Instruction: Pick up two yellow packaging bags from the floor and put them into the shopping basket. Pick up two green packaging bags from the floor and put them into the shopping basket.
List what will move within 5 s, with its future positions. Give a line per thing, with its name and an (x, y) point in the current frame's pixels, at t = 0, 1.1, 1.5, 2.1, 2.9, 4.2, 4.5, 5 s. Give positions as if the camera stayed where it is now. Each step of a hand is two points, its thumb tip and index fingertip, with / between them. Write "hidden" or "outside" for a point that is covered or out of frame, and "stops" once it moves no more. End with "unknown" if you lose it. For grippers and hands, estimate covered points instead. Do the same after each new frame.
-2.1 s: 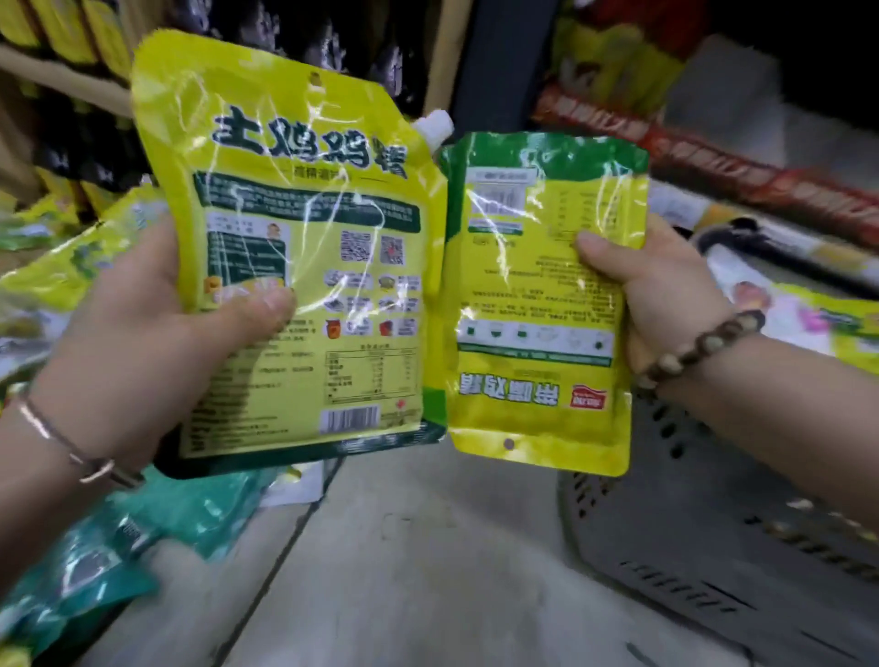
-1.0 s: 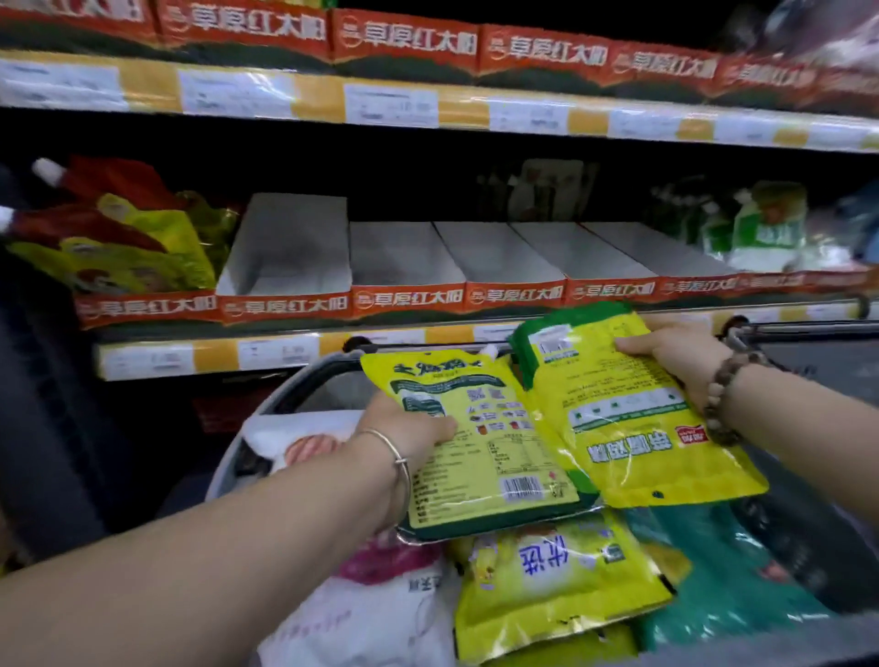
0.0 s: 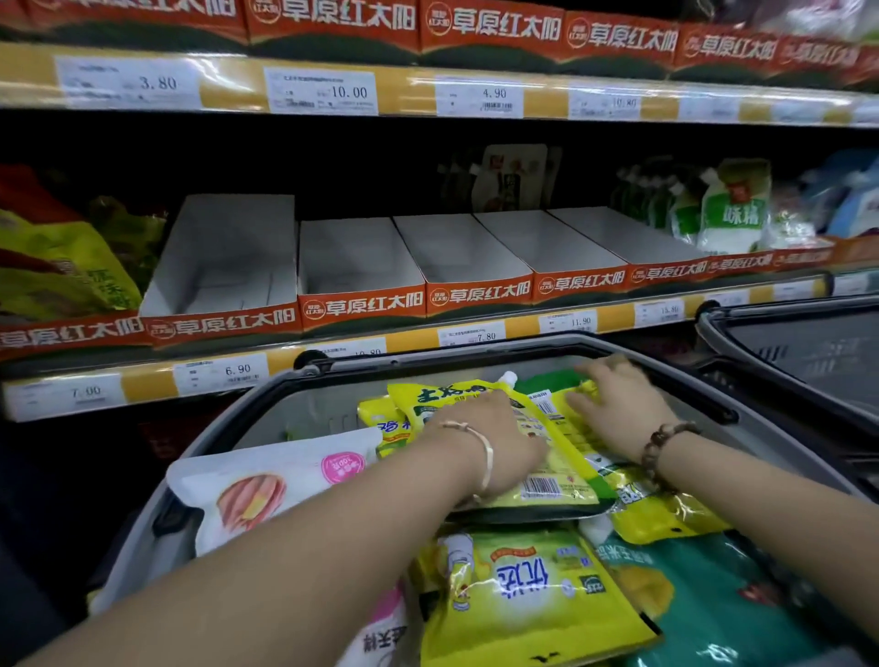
left hand: (540, 434)/(504, 403) (496, 425)/(475, 406) (56, 504)/(87, 420) unknown
right hand: (565, 391)/(570, 365) (514, 403)/(518, 361) (195, 456)/(202, 366) outside outside outside unknown

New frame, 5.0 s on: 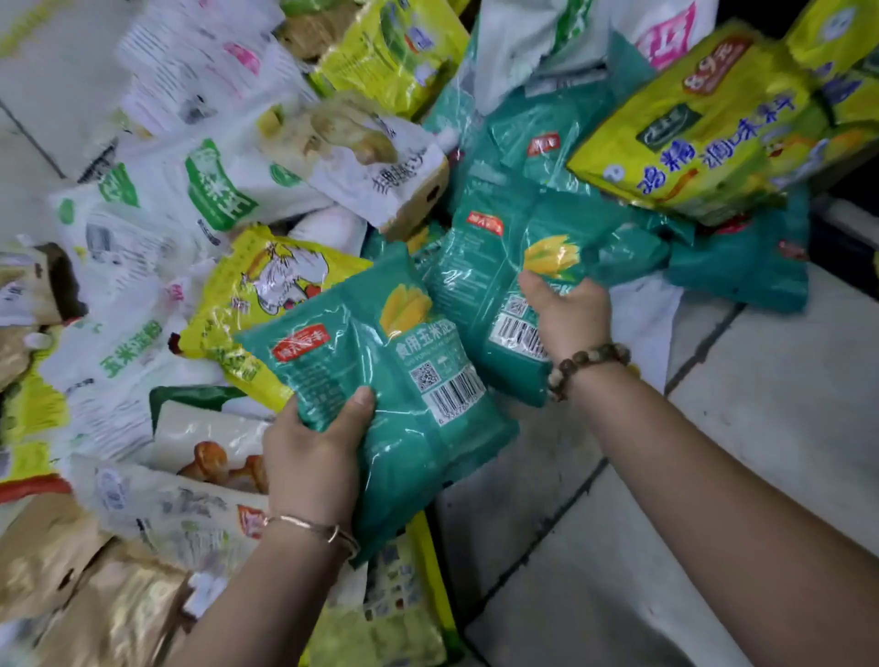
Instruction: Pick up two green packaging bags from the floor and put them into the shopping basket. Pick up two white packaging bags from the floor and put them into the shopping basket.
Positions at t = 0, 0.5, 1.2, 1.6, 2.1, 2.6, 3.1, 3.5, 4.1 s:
green corn starch bag: (385, 385) (549, 602) hidden hidden hidden hidden hidden hidden hidden
left hand: (362, 390)/(357, 388) (459, 595)/(483, 666) unknown
right hand: (519, 268)/(536, 294) outside unknown

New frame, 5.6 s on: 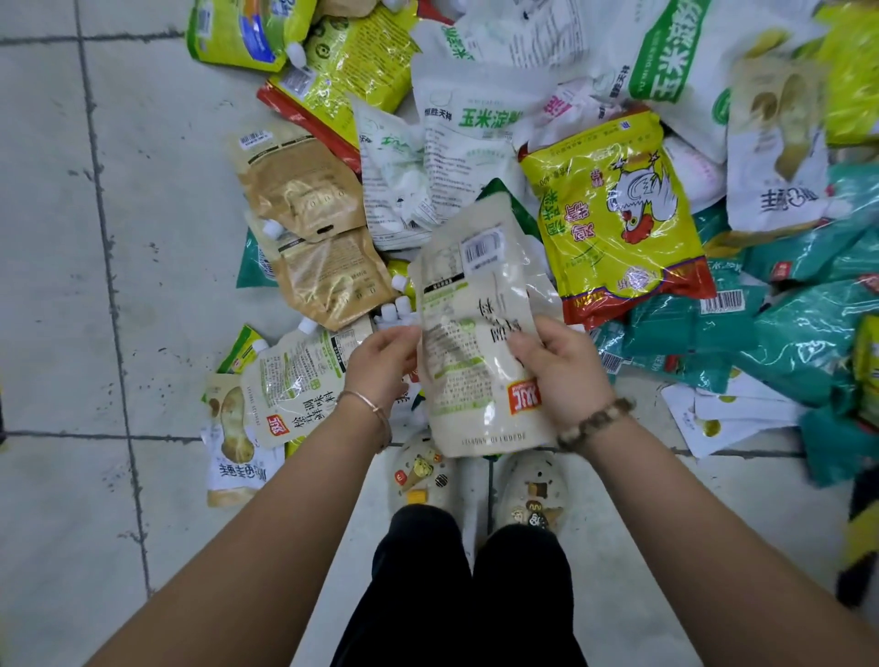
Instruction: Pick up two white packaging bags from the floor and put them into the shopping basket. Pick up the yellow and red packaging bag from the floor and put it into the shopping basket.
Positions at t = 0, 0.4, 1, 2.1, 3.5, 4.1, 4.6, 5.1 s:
cream mushroom seasoning pouch: (481, 330) (461, 362) (420, 349) (606, 507) outside outside outside outside
cream mushroom seasoning pouch: (543, 282) (543, 282) (495, 295) (817, 612) outside outside outside outside
left hand: (415, 324)/(422, 333) (417, 348)/(430, 343) (388, 341)/(383, 337) (559, 443)/(581, 429) outside outside outside outside
right hand: (508, 338)/(494, 330) (495, 362)/(483, 360) (495, 293)/(536, 264) outside outside outside outside outside

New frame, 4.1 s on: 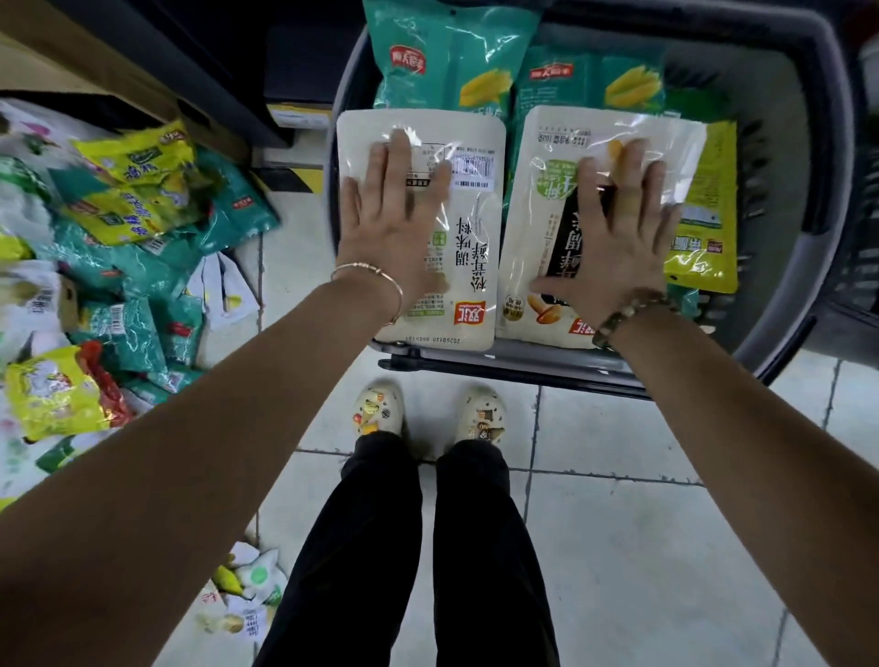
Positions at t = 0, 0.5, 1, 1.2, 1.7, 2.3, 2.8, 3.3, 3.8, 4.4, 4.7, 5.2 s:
cream mushroom seasoning pouch: (419, 227) (430, 217) (433, 205) stops
yellow spouted chicken bouillon pouch: (172, 456) (172, 456) (172, 456) (172, 456) (172, 456) (172, 456) (172, 456) (165, 461) (94, 486) (97, 471) (92, 477) (7, 523)
yellow and red bag with chicken picture: (65, 392) (65, 392) (65, 392) (65, 392) (65, 392) (65, 392) (65, 392) (65, 392) (65, 392) (68, 389) (69, 392) (21, 403)
left hand: (437, 274)/(433, 150) (435, 235)/(444, 145) (429, 263)/(396, 178) (359, 277)/(327, 214) (120, 425)/(96, 388) (88, 509)/(73, 492) (195, 477)/(184, 473) (174, 480)/(167, 488) (103, 481)/(115, 474) (103, 468)/(124, 462) (96, 475)/(115, 470) (17, 526)/(21, 518)
right hand: (526, 285)/(591, 152) (509, 290)/(577, 152) (494, 277)/(517, 179) (420, 284)/(421, 208) (162, 384)/(152, 336) (81, 445)/(72, 413) (196, 437)/(204, 405) (184, 442)/(174, 439) (86, 429)/(77, 422) (72, 385)/(76, 342) (69, 382)/(81, 352) (39, 390)/(55, 371)

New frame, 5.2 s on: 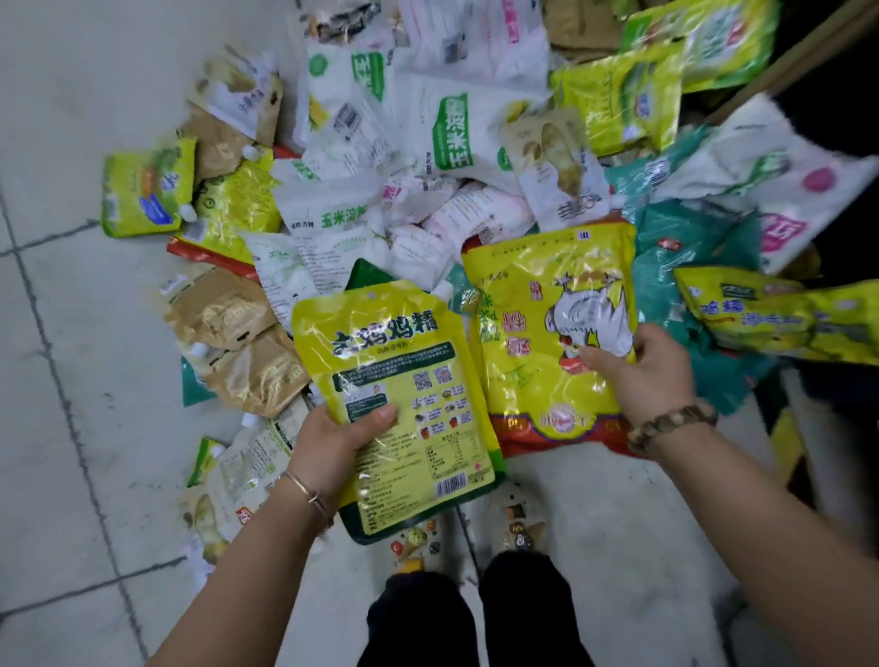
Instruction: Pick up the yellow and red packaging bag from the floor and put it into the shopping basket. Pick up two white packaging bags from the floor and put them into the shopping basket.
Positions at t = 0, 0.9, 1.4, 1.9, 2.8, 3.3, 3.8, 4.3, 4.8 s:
yellow spouted chicken bouillon pouch: (401, 406) outside outside outside outside outside outside outside hidden
yellow and red bag with chicken picture: (556, 337) outside outside outside outside outside outside hidden hidden
left hand: (397, 416)/(391, 393) outside outside outside outside outside outside outside outside/(692, 612)
right hand: (580, 352)/(618, 368) outside outside outside outside outside outside outside outside

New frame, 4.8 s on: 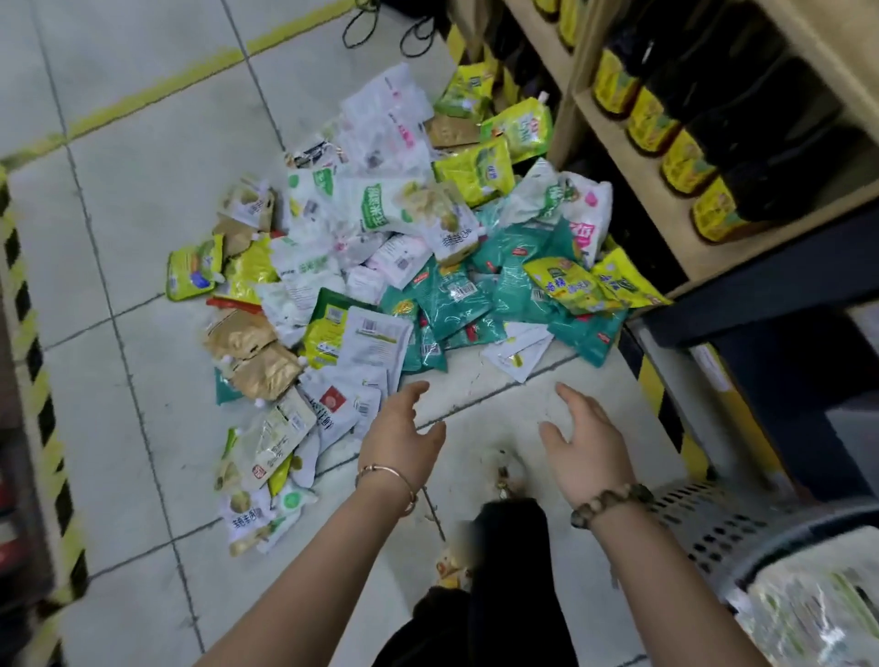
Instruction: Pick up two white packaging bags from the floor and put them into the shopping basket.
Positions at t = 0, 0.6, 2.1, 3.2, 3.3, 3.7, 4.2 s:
white spouted pouch with red label: (360, 392) (360, 392) (352, 365) (336, 412) (336, 408) (338, 398) (363, 344)
white spouted pouch with red label: (375, 344) (375, 344) (373, 327) (385, 363) (385, 363) (393, 368) (443, 336)
left hand: (437, 417)/(424, 379) (364, 386)/(352, 367) (353, 379)/(354, 373) (341, 415)/(335, 417) (341, 412)/(335, 414) (342, 406)/(336, 405) (353, 356)/(352, 340)
right hand: (544, 413)/(552, 375) (454, 355)/(455, 335) (387, 344)/(385, 343) (375, 328)/(372, 330) (384, 333)/(379, 335) (392, 357)/(397, 350) (474, 348)/(472, 337)

